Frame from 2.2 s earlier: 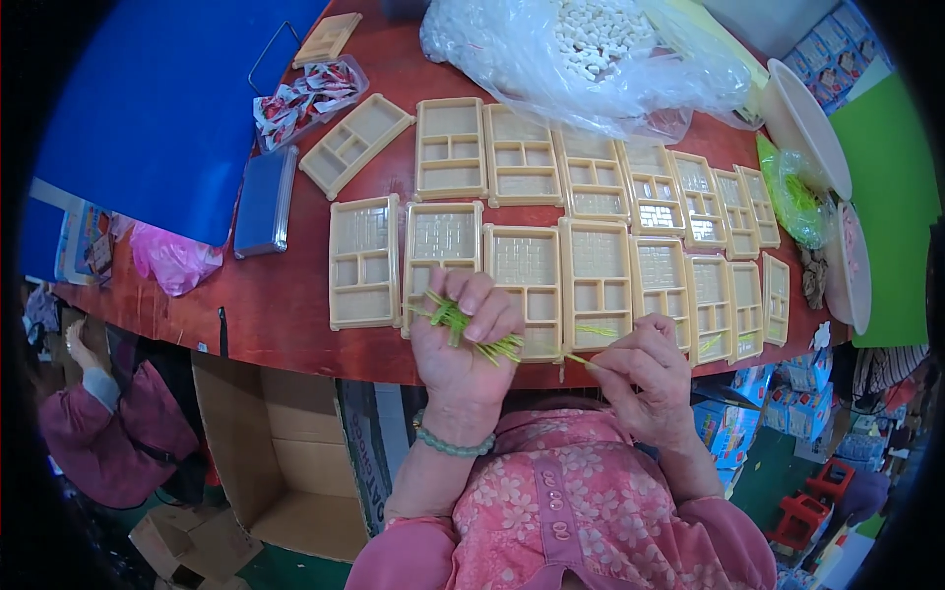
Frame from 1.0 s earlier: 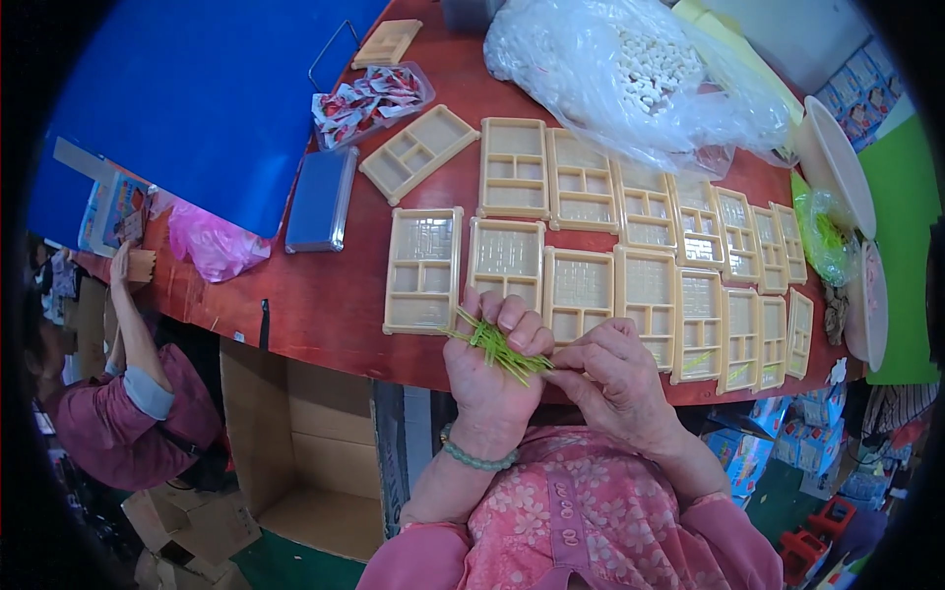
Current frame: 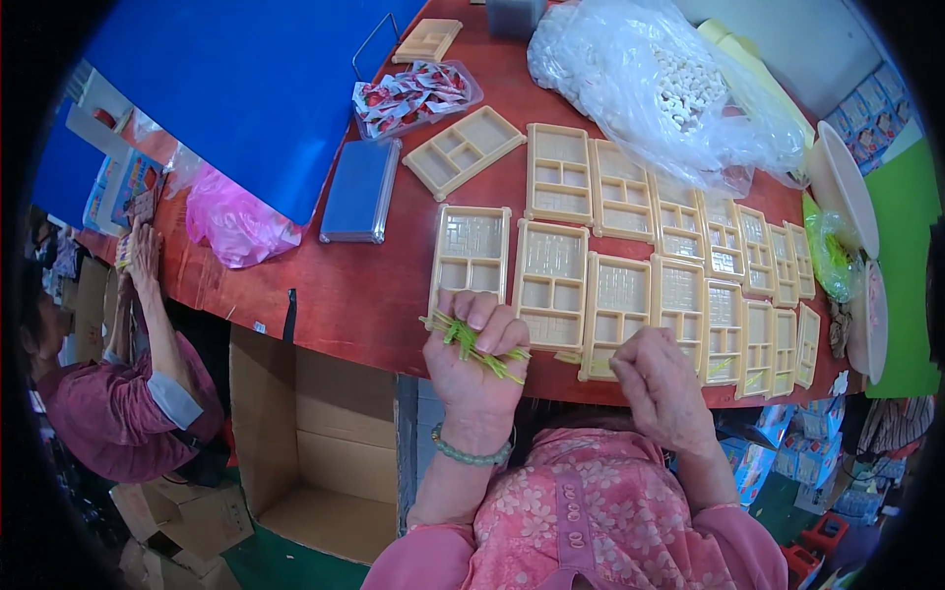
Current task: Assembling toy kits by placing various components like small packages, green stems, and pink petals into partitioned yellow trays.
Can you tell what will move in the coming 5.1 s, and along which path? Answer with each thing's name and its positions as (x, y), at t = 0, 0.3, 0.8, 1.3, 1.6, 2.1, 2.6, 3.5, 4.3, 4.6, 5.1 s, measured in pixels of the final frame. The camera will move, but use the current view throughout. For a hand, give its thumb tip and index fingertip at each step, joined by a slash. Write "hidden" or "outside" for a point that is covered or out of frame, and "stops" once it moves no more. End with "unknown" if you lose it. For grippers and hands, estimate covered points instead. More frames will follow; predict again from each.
bunch of green stems: (471, 341) (464, 339) (474, 341) (467, 347) (439, 342) (389, 347) (435, 344) (437, 310) (444, 321) (458, 321) (459, 325)
pair of green stems: (579, 358) (548, 332) (547, 319) stops
pair of green stems: hidden hidden hidden hidden (482, 372) (475, 329) (471, 305) hidden hidden hidden hidden
pair of green stems: hidden hidden hidden hidden hidden hidden (472, 356) (489, 181) (442, 169) (450, 169) (461, 160)
left hand: (442, 291)/(457, 317) (427, 292)/(447, 320) (437, 293)/(459, 322) (425, 301)/(455, 327) (401, 299)/(426, 326) (358, 309)/(375, 336) (391, 301)/(417, 324) (402, 261)/(423, 282) (413, 271)/(430, 295) (428, 270)/(449, 296) (435, 271)/(453, 302)
right hand: (613, 369)/(618, 365) (588, 343)/(592, 337) (529, 393)/(535, 379) (522, 387)/(522, 374) (520, 389)/(523, 379) (507, 337)/(511, 331) (497, 359)/(497, 344) (521, 188)/(529, 189) (463, 192)/(471, 182) (472, 195)/(476, 188) (455, 181)/(459, 178)

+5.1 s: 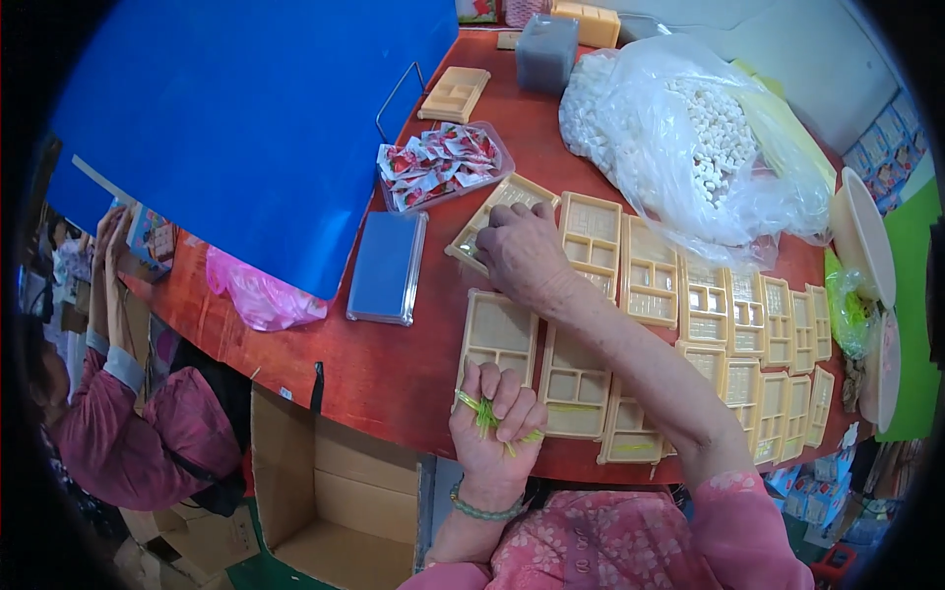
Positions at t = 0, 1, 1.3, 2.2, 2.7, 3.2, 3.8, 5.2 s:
bunch of green stems: (487, 416) (483, 424) (479, 428) (475, 434) (476, 430) (489, 421) (483, 433) (544, 442)
yellow partitioned tray: (499, 220) (499, 228) (494, 229) (500, 226) (525, 185) (526, 209) (519, 233) (516, 227)
pair of green stems: (492, 236) (517, 218) (527, 178) (546, 172) (556, 170) (540, 206) (523, 244) (472, 291)
left hand: (465, 361)/(483, 395) (460, 370)/(478, 402) (456, 373)/(475, 408) (455, 380)/(475, 415) (456, 378)/(473, 415) (463, 372)/(485, 403) (463, 379)/(483, 414) (524, 393)/(548, 418)
right hand: (485, 255)/(489, 252) (528, 224)/(525, 209) (531, 195)/(516, 187) (499, 240)/(517, 235) (533, 185)/(547, 204) (550, 212)/(538, 214) (533, 250)/(548, 243) (549, 389)/(541, 375)

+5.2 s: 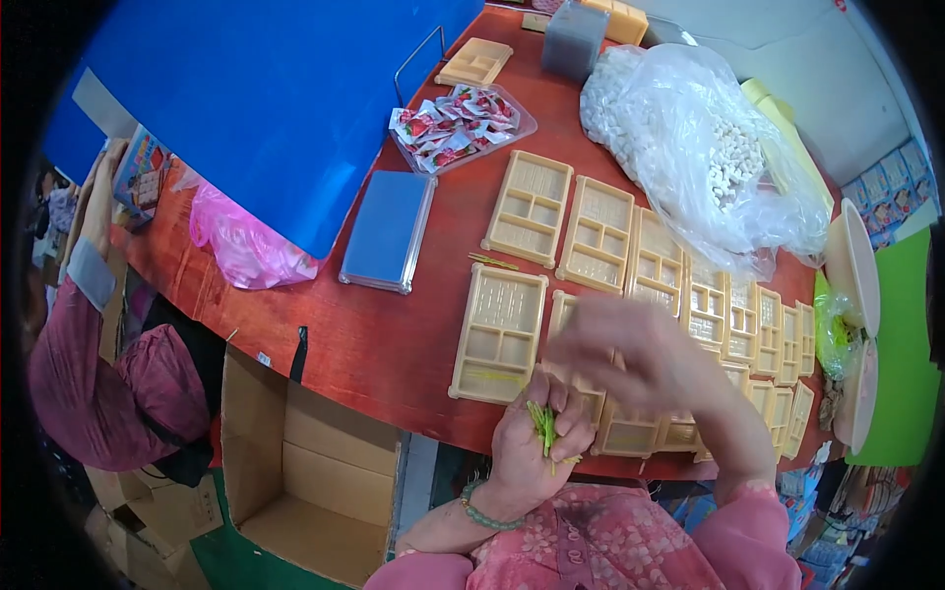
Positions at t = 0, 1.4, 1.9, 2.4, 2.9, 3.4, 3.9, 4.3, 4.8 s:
bunch of green stems: (545, 428) (542, 436) (546, 434) (549, 432) (575, 442) (600, 451) (590, 443) (599, 441) (607, 438)
pair of green stems: (493, 261) (477, 257) (502, 250) (527, 237) stops
right hand: (566, 372)/(557, 356) (493, 252)/(493, 246) (508, 235)/(504, 232) (534, 220)/(536, 212) (650, 579)/(640, 572) (597, 490)/(625, 460) (592, 460)/(597, 446) (612, 475)/(613, 459) (678, 385)/(682, 379)

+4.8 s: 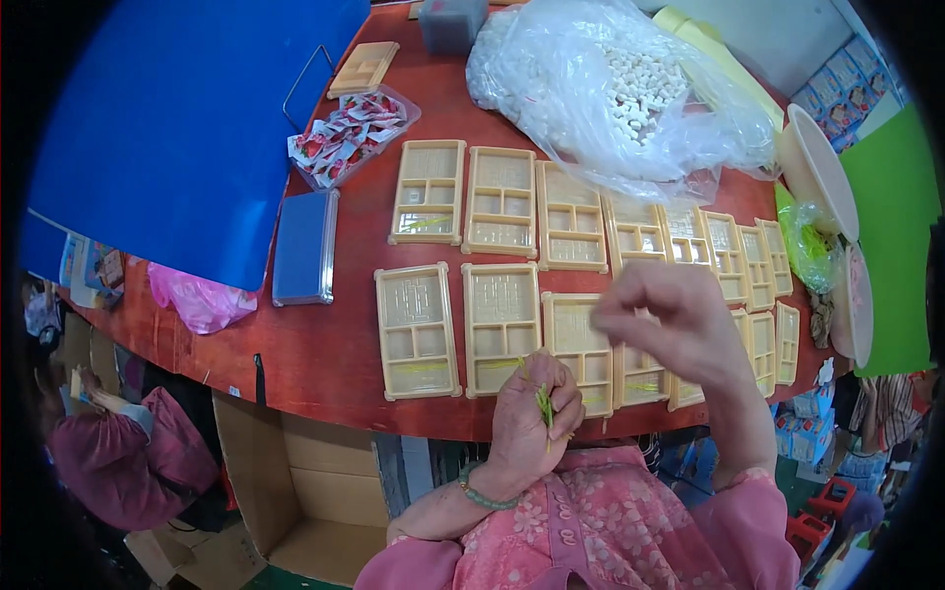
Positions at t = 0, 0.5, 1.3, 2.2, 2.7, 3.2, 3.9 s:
bunch of green stems: (545, 406) (541, 402) (592, 416) (585, 409) (580, 418) (598, 403) (658, 420)
pair of green stems: hidden hidden hidden (576, 242) (575, 268) stops
left hand: (545, 360)/(543, 390) (533, 351)/(549, 381) (585, 362)/(616, 372) (582, 359)/(596, 395) (582, 364)/(595, 399) (595, 352)/(614, 385) (676, 399)/(684, 406)
right hand: (592, 338)/(596, 331) (522, 231)/(522, 220) (614, 398)/(608, 386) (592, 223)/(603, 244) (613, 231)/(623, 251) (653, 262)/(655, 257) (684, 392)/(674, 381)

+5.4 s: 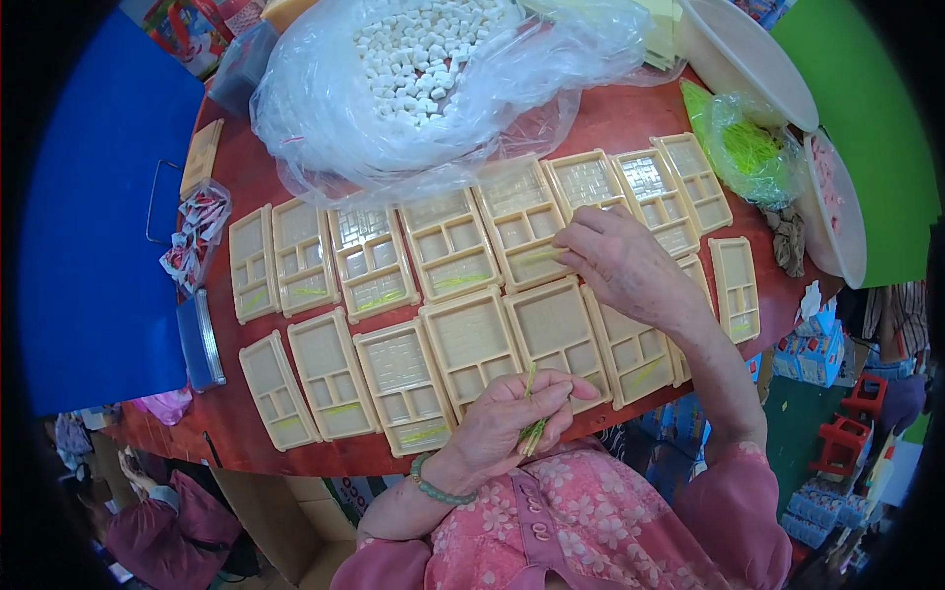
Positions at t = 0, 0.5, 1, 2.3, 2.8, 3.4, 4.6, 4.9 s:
bunch of green stems: (532, 428) (566, 443) (564, 421) (591, 417) (612, 386) hidden (818, 248) hidden
left hand: (560, 384)/(589, 392) (594, 397)/(616, 406) (581, 366)/(609, 371) (612, 365)/(630, 367) (609, 357)/(623, 341) (628, 366)/(650, 373) (835, 174)/(836, 201) (831, 140)/(806, 140)
right hand: (569, 260)/(569, 248) (590, 393)/(575, 378) (626, 251)/(624, 237) (684, 248)/(683, 237) (636, 396)/(631, 373) (729, 249)/(727, 251) (766, 373)/(764, 373) (764, 373)/(761, 376)

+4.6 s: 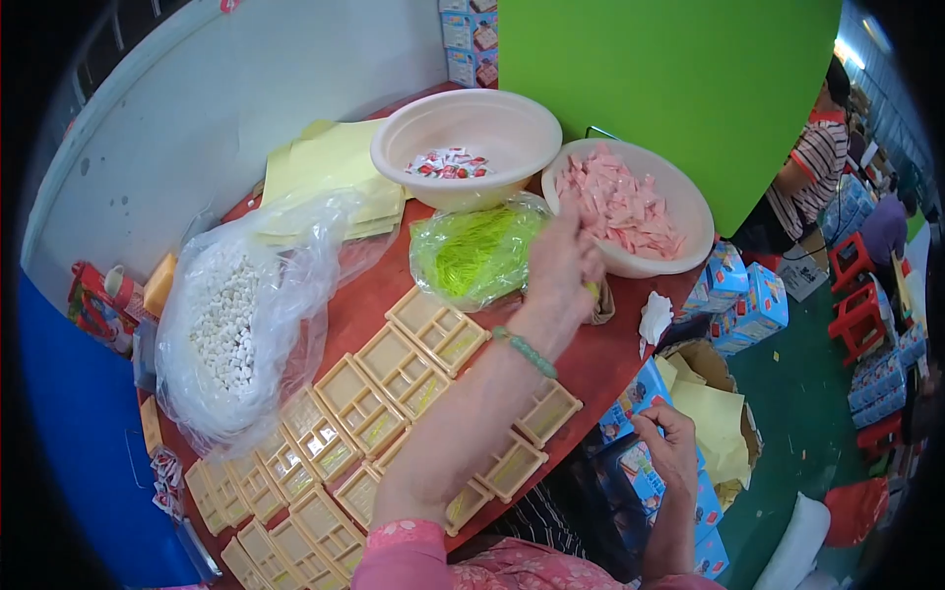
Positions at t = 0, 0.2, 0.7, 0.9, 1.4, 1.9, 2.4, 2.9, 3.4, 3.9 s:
handful of pink petals: hidden hidden (617, 217) (617, 217) (585, 230) (625, 214) (640, 220) outside (333, 502) (331, 480)
left hand: (561, 195)/(583, 220) (524, 173)/(515, 192) (510, 221)/(506, 210) (501, 230)/(501, 221) (492, 265)/(493, 260) (552, 254)/(551, 252) (606, 275)/(594, 261) (483, 378)/(441, 320) (344, 421)/(352, 415) (330, 434)/(350, 426)
right hand: (634, 424)/(634, 423) (626, 429)/(628, 431) (629, 242)/(629, 211) (601, 253)/(600, 218) (625, 235)/(613, 219) (650, 207)/(642, 185) (659, 191)/(663, 166) (475, 394)/(451, 362) (379, 461)/(365, 392) (344, 494)/(324, 467)

